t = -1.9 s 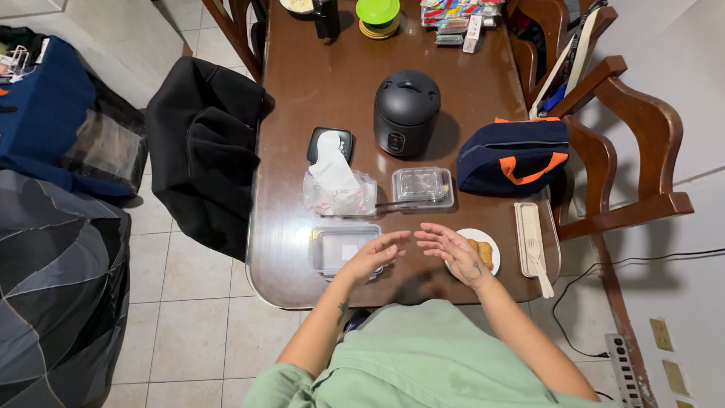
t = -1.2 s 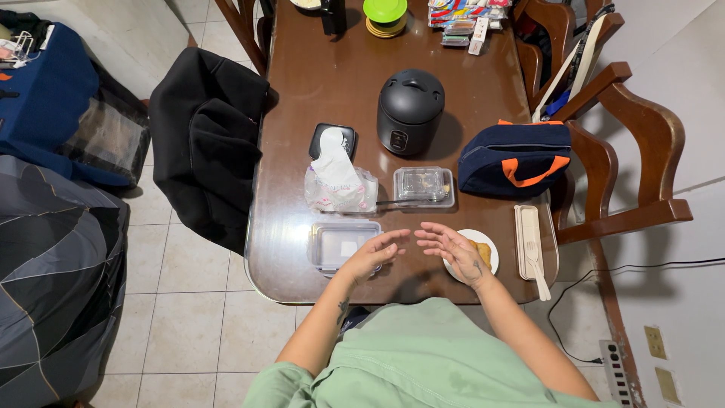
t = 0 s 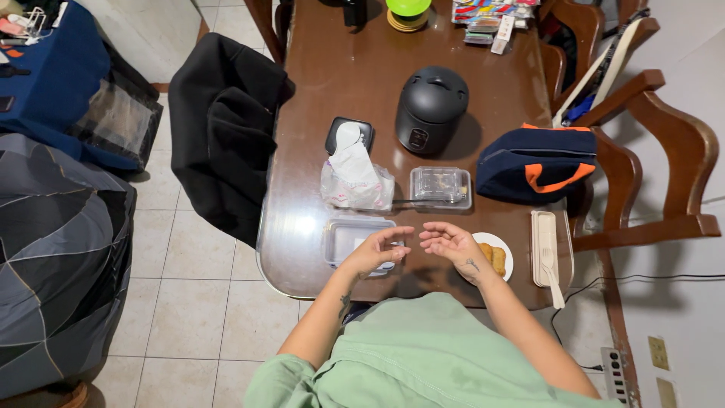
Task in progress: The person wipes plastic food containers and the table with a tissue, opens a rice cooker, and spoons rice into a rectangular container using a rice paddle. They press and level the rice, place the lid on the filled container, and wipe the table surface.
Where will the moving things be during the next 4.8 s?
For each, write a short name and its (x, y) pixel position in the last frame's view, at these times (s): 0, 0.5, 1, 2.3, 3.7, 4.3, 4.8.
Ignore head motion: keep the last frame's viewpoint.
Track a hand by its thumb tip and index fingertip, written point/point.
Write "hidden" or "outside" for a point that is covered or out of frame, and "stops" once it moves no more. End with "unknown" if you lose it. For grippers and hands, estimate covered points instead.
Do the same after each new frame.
white tissue: (352, 164) (352, 164) (348, 163) (349, 133) (311, 186) (305, 211) (334, 199)
white tissue: hidden hidden hidden (315, 123) (289, 233) (296, 237) (296, 237)
white tissue: hidden hidden hidden hidden hidden (293, 215) (287, 262)
plastic tissue pack with pink print: (357, 188) (357, 188) (360, 190) (321, 176) (305, 184) stops
left hand: (403, 255)/(411, 230) (342, 212)/(334, 195) (329, 191)/(322, 181) (302, 164)/(300, 145) (306, 272)/(306, 262) (285, 210)/(292, 203) (283, 243)/(282, 234)
right hand: (433, 246)/(426, 226) (394, 213)/(388, 203) (359, 170)/(350, 147) (364, 124)/(368, 120) (319, 172)/(318, 168) (306, 195)/(304, 193) (356, 173)/(356, 172)

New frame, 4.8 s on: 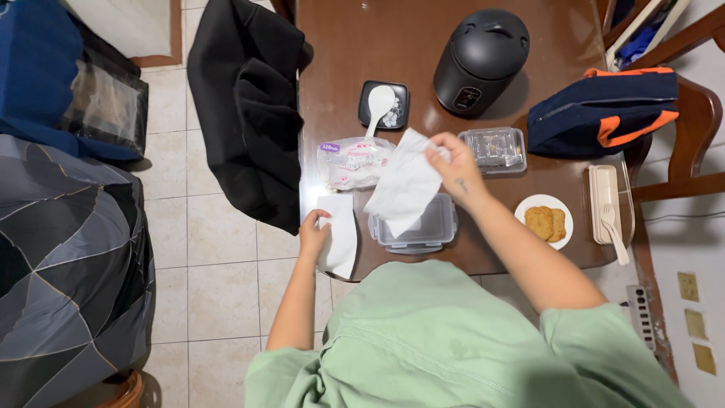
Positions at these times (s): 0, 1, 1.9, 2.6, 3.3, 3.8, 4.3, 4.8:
clear rectangular plastic container: (417, 223) (417, 223) (407, 216) (432, 165) (458, 134) (455, 141) (425, 163) (425, 166)
white tissue: (404, 184) (450, 179) (448, 222) (498, 160) (444, 167) (454, 180) (437, 158) (444, 208)
white tissue: (338, 245) (341, 228) stops
left hand: (328, 225)/(327, 216) (432, 197)/(433, 185) (372, 224)/(368, 220) (403, 175)/(393, 168) (429, 146)/(411, 136) (412, 160)/(409, 130) (405, 171)/(387, 152) (410, 153)/(393, 125)
right hand: (426, 152)/(425, 151) (466, 171)/(459, 170) (456, 224)/(448, 224) (522, 176)/(510, 154) (440, 197)/(429, 186) (453, 185)/(444, 169) (451, 174)/(437, 157) (457, 221)/(441, 212)

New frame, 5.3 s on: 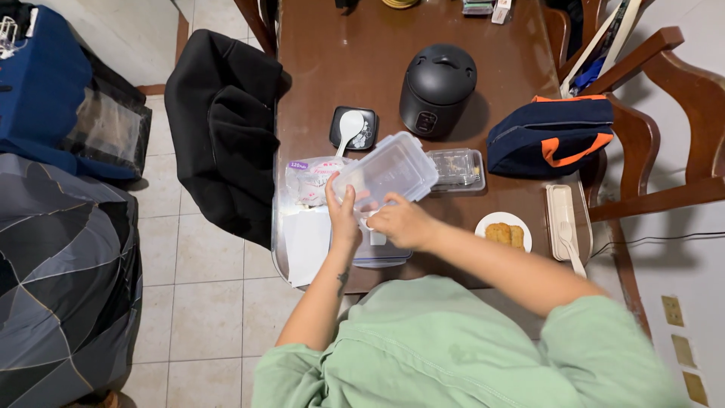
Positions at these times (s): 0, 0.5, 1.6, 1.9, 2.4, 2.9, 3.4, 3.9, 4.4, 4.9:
clear rectangular plastic container: (386, 176) (380, 183) (388, 166) (385, 154) (403, 181) (427, 207) (407, 211) (434, 244) (455, 252) (449, 242)
white tissue: (369, 219) (393, 176) (382, 211) (393, 198) (417, 126) (406, 196) (453, 220) (473, 210) (495, 226) (444, 274)
left hand: (351, 187)/(339, 173) (346, 181)/(338, 168) (345, 178)/(338, 168) (376, 194)/(388, 191) (392, 216)/(400, 204) (393, 200)/(399, 195) (371, 200)/(374, 192) (407, 214)/(411, 205) (442, 213)/(443, 211) (341, 237)/(328, 231)
right hand: (383, 230)/(369, 222) (416, 195)/(397, 178) (403, 224)/(380, 220) (402, 227)/(382, 214) (437, 149)/(413, 131) (416, 197)/(402, 187) (467, 216)/(453, 211) (485, 216)/(476, 206) (510, 229)/(503, 220) (455, 265)/(447, 263)

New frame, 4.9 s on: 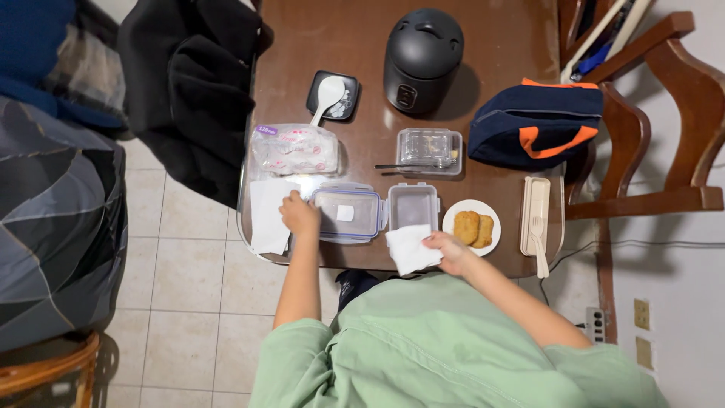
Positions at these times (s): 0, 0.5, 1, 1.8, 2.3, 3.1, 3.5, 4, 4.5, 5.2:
clear lid with blue seal: (346, 213) (328, 218) (288, 172) (288, 153) (259, 146) (297, 143) (277, 147) (309, 190) (280, 158) (299, 165)
white tissue: (412, 248) (387, 243) (343, 135) (292, 156) (357, 139) (293, 135) (366, 96) (298, 131) (349, 112) (325, 167)
left hand: (313, 202)/(299, 194) (301, 217)/(295, 213) (276, 187)/(280, 166) (275, 159)/(286, 141) (249, 157)/(268, 139) (281, 151)/(293, 134) (269, 160)/(281, 142) (326, 160)/(330, 136) (286, 136)/(290, 113) (305, 135)/(305, 111)
right hand: (424, 240)/(417, 238) (396, 234)/(388, 232) (359, 161)/(333, 138) (311, 192)/(280, 169) (368, 165)/(348, 141) (308, 151)/(290, 121) (382, 118)/(362, 90) (321, 143)/(299, 128) (370, 140)/(344, 122) (335, 172)/(323, 152)

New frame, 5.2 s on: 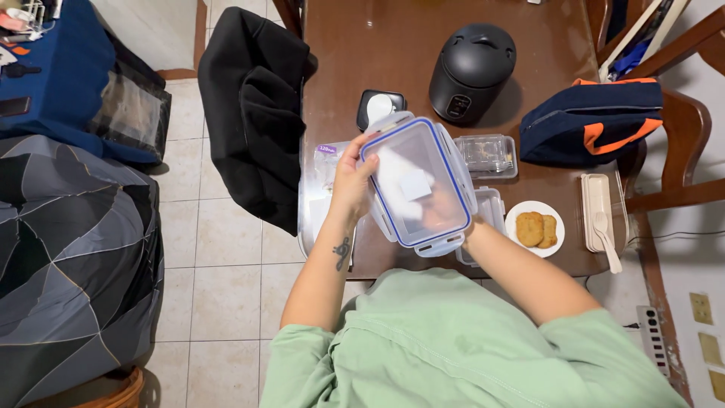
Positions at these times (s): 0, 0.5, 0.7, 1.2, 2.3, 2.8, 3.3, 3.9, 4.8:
clear lid with blue seal: (416, 184) (431, 198) (422, 179) (413, 187) (404, 185) (407, 185) (405, 176) (424, 196) (388, 132)
white tissue: (401, 185) (415, 176) (410, 197) (434, 167) (407, 220) (430, 144) (452, 155) (435, 143) (450, 165)
left hand: (380, 155)/(376, 133) (401, 162)/(401, 137) (386, 145)/(382, 120) (380, 151)/(379, 127) (366, 153)/(364, 130) (375, 153)/(380, 132) (378, 168)/(369, 151) (415, 179)/(416, 169) (369, 146)/(366, 142)
right hand: (413, 189)/(396, 170) (423, 168)/(402, 162) (424, 195)/(403, 186) (456, 169)/(438, 156) (417, 220)/(399, 210) (452, 155)/(429, 139) (464, 164)/(455, 151) (483, 159)/(446, 151) (452, 193)/(438, 169)

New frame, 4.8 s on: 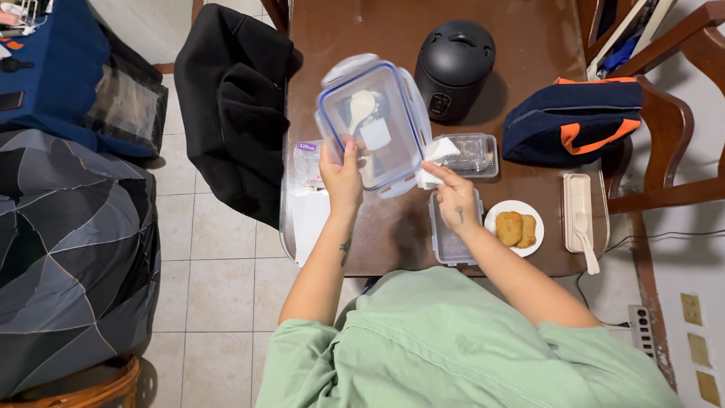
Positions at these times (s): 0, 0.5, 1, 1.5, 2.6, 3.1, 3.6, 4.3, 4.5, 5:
clear lid with blue seal: (373, 128) (383, 129) (372, 227) (372, 227) stops
white tissue: (436, 161) (399, 203) (501, 190) (486, 190) (439, 232) (371, 156) (314, 135) (322, 126) stops
small black rice cooker: (454, 70) (454, 70) (454, 70) (454, 70) (454, 70) (454, 70) (454, 70) (454, 66) (444, 76) (420, 111)
left hand: (351, 142)/(349, 138) (368, 152)/(361, 145) (355, 216)/(356, 214) (355, 222)/(344, 217) (432, 237)/(422, 216) (360, 170)/(361, 152) (305, 131)/(302, 133) (435, 51)/(428, 38) (425, 58)/(413, 51) (398, 97)/(388, 93)
right hand: (438, 189)/(424, 165) (400, 222)/(389, 219) (480, 216)/(490, 210) (468, 210)/(474, 204) (432, 213)/(432, 216) (415, 189)/(416, 184) (474, 74)/(476, 65) (487, 56)/(489, 35) (477, 64)/(477, 43) (451, 104)/(448, 81)

